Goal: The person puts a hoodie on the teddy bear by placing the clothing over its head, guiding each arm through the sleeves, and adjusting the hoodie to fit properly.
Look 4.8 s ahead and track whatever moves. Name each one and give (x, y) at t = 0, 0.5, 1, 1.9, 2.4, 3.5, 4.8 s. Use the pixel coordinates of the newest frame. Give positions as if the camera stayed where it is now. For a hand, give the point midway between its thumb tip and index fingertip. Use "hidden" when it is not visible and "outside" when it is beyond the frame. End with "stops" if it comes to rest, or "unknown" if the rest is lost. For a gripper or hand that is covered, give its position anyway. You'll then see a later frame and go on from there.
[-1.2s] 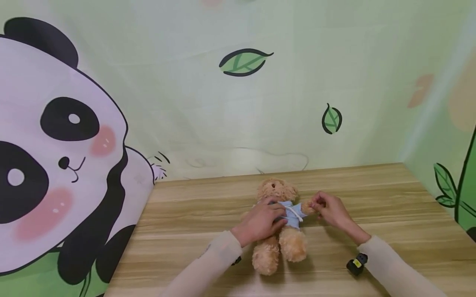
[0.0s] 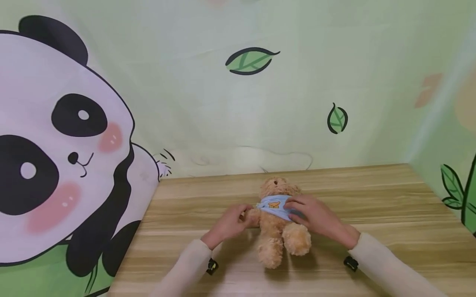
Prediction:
left hand: (251, 207) (254, 211) (260, 211) stops
right hand: (281, 207) (278, 210) (278, 209) (277, 210) (277, 210) (272, 213) (272, 217)

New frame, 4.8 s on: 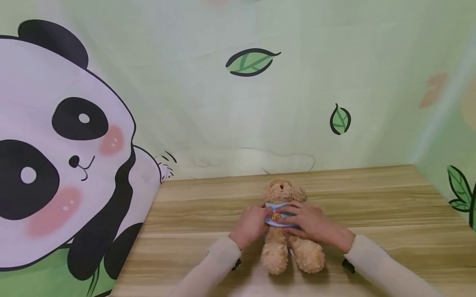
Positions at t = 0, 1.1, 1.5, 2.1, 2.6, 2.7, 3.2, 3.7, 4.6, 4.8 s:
left hand: (263, 215) (262, 212) (263, 210) (261, 213) (261, 210) (260, 213) (250, 205) (252, 207) (257, 206) (257, 206)
right hand: (274, 220) (276, 219) (276, 219) (275, 220) (276, 220) (275, 219) (272, 213) (274, 209) (273, 212) (272, 212)

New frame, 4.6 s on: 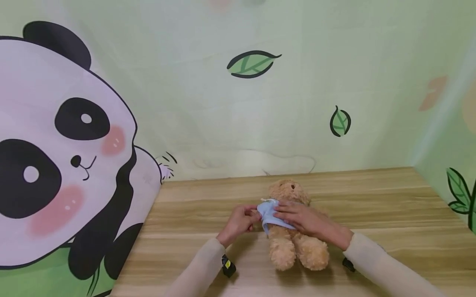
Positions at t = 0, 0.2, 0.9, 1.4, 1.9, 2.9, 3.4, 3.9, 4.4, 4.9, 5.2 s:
light blue toy hoodie: (274, 214) (274, 214) (272, 215) (273, 215) (273, 215) (271, 215) (272, 216) (272, 217) (283, 215) stops
right hand: (273, 213) (272, 213) (272, 215) (272, 215) (272, 215) (269, 214) (270, 215) (270, 216) (284, 204) (307, 205) (311, 208)

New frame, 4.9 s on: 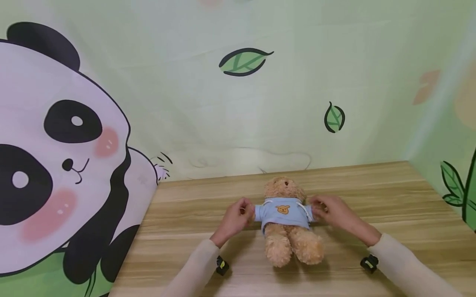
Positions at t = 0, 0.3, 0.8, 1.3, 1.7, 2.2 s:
left hand: (250, 203) (246, 205) (256, 209) (265, 218) (270, 210) (270, 210)
right hand: (303, 202) (307, 205) (296, 208) (294, 216) (287, 207) (283, 208)

